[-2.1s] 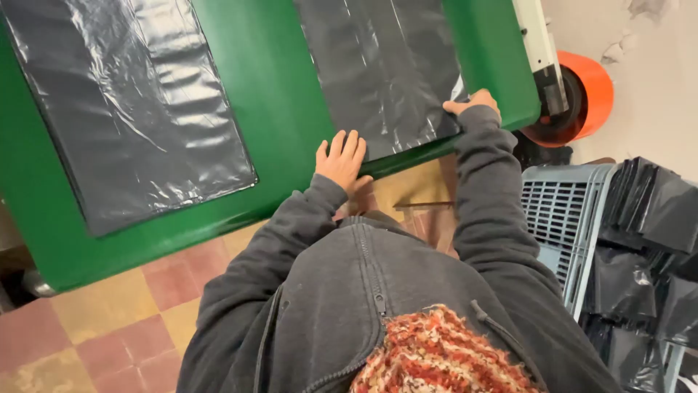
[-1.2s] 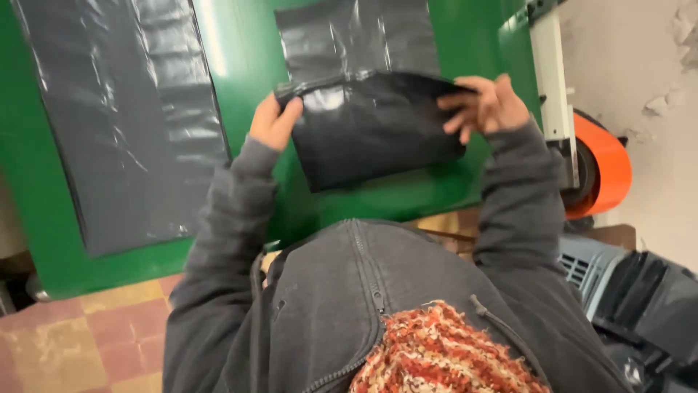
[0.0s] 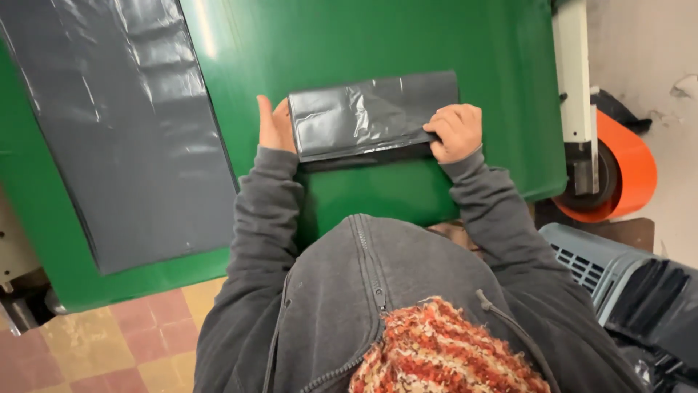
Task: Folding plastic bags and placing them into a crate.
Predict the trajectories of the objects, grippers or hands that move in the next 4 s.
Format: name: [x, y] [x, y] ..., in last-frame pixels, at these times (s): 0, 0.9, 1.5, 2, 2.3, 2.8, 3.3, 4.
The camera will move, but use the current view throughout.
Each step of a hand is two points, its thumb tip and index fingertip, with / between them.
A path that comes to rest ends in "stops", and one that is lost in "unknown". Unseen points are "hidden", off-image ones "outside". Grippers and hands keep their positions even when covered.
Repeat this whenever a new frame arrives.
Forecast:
black plastic bag: [373, 118] [372, 84] [369, 91] [354, 100] stops
black plastic bag: [120, 126] [120, 126] [120, 126] [40, 104] [44, 108] [147, 96] [153, 83] [138, 112]
left hand: [255, 97]/[309, 89] [326, 73]/[335, 100] [298, 104]/[269, 91] [141, 210]/[120, 192] [119, 228]/[101, 214] outside [40, 53]/outside [83, 163]/[25, 135]
right hand: [435, 132]/[429, 127] [393, 121]/[393, 120] [405, 113]/[411, 106] [151, 189]/[131, 169] [161, 195]/[149, 194] [196, 23]/[200, 17] [169, 10]/outside [210, 118]/[193, 115]

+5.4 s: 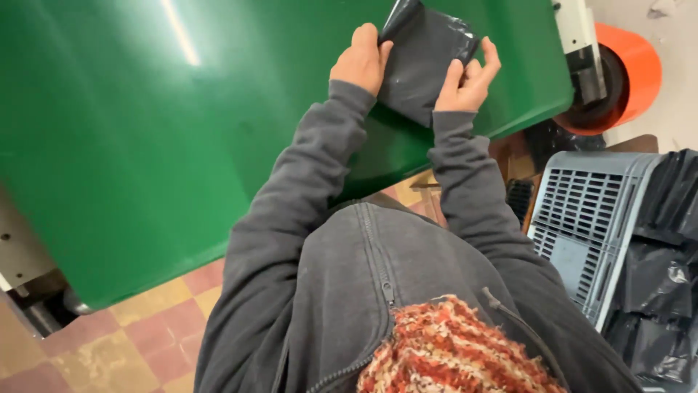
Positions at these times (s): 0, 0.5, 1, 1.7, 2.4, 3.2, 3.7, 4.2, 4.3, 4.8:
black plastic bag: [423, 60] [420, 67] [480, 105] [696, 282] hidden hidden hidden hidden hidden hidden
black plastic bag: hidden hidden hidden hidden hidden [419, 62] [406, 71] [431, 96] [425, 82] [420, 69]
left hand: [390, 43]/[373, 39] [402, 51]/[374, 25] [471, 101]/[501, 84] [491, 138]/[498, 126] [414, 158]/[413, 149] [401, 187]/[397, 142] [407, 179]/[390, 146] [373, 133]/[371, 122] [353, 55]/[345, 56] [342, 1]/outside
right hand: [458, 60]/[489, 38] [445, 58]/[474, 19] [486, 112]/[493, 75] outside [534, 102]/[540, 85] [483, 99]/[525, 80] [489, 88]/[510, 65] [639, 72]/[547, 92] outside/[528, 13] outside

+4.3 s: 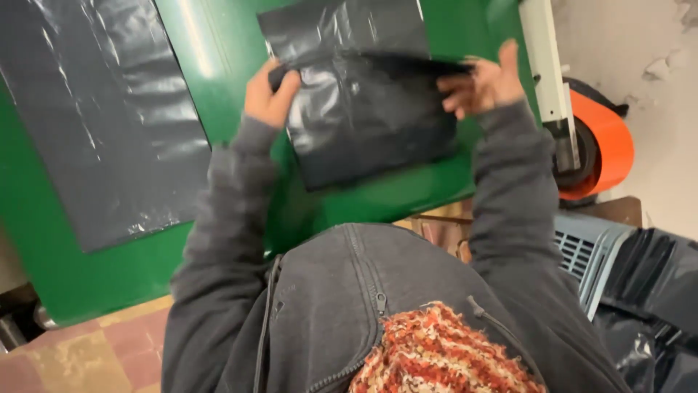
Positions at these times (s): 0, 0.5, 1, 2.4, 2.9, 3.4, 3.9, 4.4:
black plastic bag: [369, 109] [369, 99] [370, 95] [383, 68] stops
black plastic bag: [104, 118] [104, 118] [104, 118] [104, 118] [107, 55] [111, 67] [139, 15] [162, 15]
left hand: [296, 76]/[290, 77] [294, 35]/[277, 31] [259, 72]/[318, 76] [331, 76]/[311, 62] [201, 159]/[179, 123] [142, 174]/[139, 159] outside outside
right hand: [516, 41]/[450, 55] [398, 22]/outside [434, 95]/[429, 91] [438, 103]/[438, 99] [214, 100]/[202, 92] [226, 151]/[218, 146] outside outside

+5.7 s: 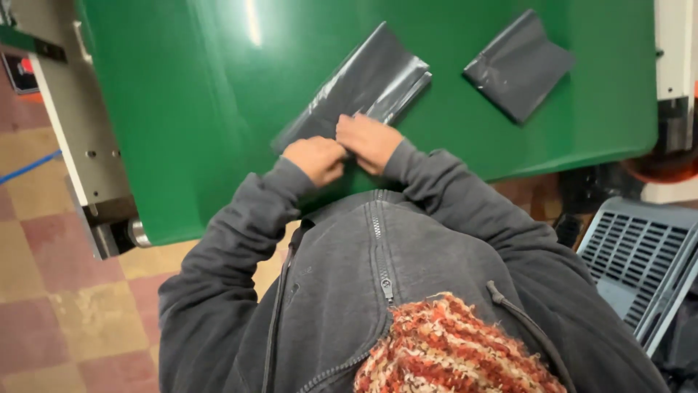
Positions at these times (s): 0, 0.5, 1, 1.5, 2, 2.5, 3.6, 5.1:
black plastic bag: [519, 67] [519, 67] [519, 67] [519, 67] [491, 82] [462, 98] hidden hidden
black plastic bag: [358, 96] [364, 102] [324, 117] [414, 67] [442, 48] [528, 82] hidden hidden
left hand: [333, 159]/[328, 153] [339, 91]/[317, 87] [292, 112]/[279, 102] [368, 66]/[358, 59] [408, 38]/[379, 34] [495, 84]/[508, 68] [438, 144]/[431, 138] [412, 155]/[415, 132]
right hand: [358, 157]/[336, 138] [378, 124]/[371, 112] [344, 138]/[348, 131] [425, 85]/[457, 52] [453, 56]/[486, 24] [516, 94]/[537, 61] outside [552, 74]/[571, 60]

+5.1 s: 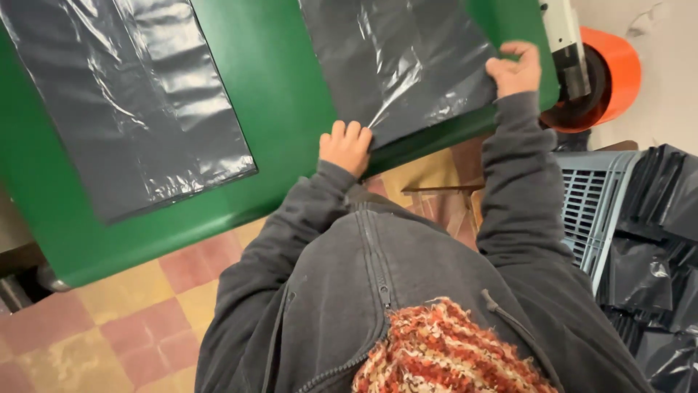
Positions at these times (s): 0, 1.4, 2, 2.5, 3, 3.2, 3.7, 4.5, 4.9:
black plastic bag: [398, 60] [390, 26] [420, 37] [416, 29] [368, 66] stops
black plastic bag: [131, 100] [131, 100] [131, 100] [131, 100] [131, 100] [131, 100] [132, 60] [249, 34] [244, 31]
left hand: [365, 157]/[364, 134] [291, 30]/[344, 29] [349, 112]/[351, 82] [367, 20]/[376, 54] [347, 57]/[318, 40] [270, 139]/[222, 101] [201, 133]/[186, 124] outside outside
right hand: [490, 62]/[506, 47] outside [455, 79]/[450, 68] [405, 95]/[405, 96] [460, 49]/[466, 44] [344, 103]/[337, 76] [203, 144]/[177, 107] outside outside

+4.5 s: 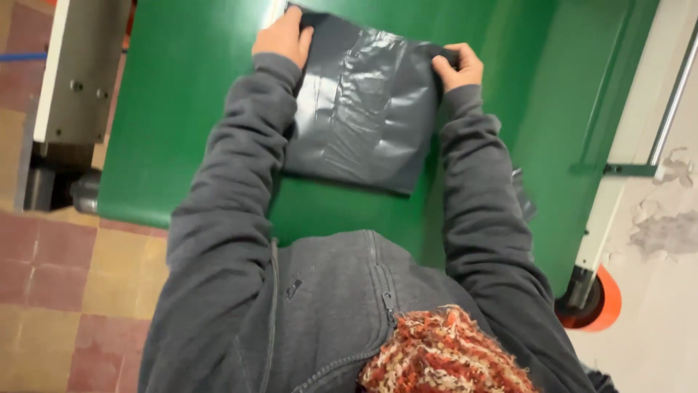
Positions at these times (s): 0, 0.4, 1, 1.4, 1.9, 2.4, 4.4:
black plastic bag: [362, 104] [362, 101] [326, 143] [324, 164] [316, 165] [407, 178] hidden
left hand: [312, 27]/[298, 19] [314, 23]/[299, 14] [240, 120]/[249, 104] [273, 201]/[273, 197] [286, 155]/[286, 170] [396, 180]/[394, 172] [484, 256]/[481, 246]
right hand: [434, 59]/[443, 51] [416, 57]/[429, 38] [385, 177]/[381, 172] [339, 219]/[333, 197] [339, 184]/[342, 176] [436, 177]/[456, 170] unknown

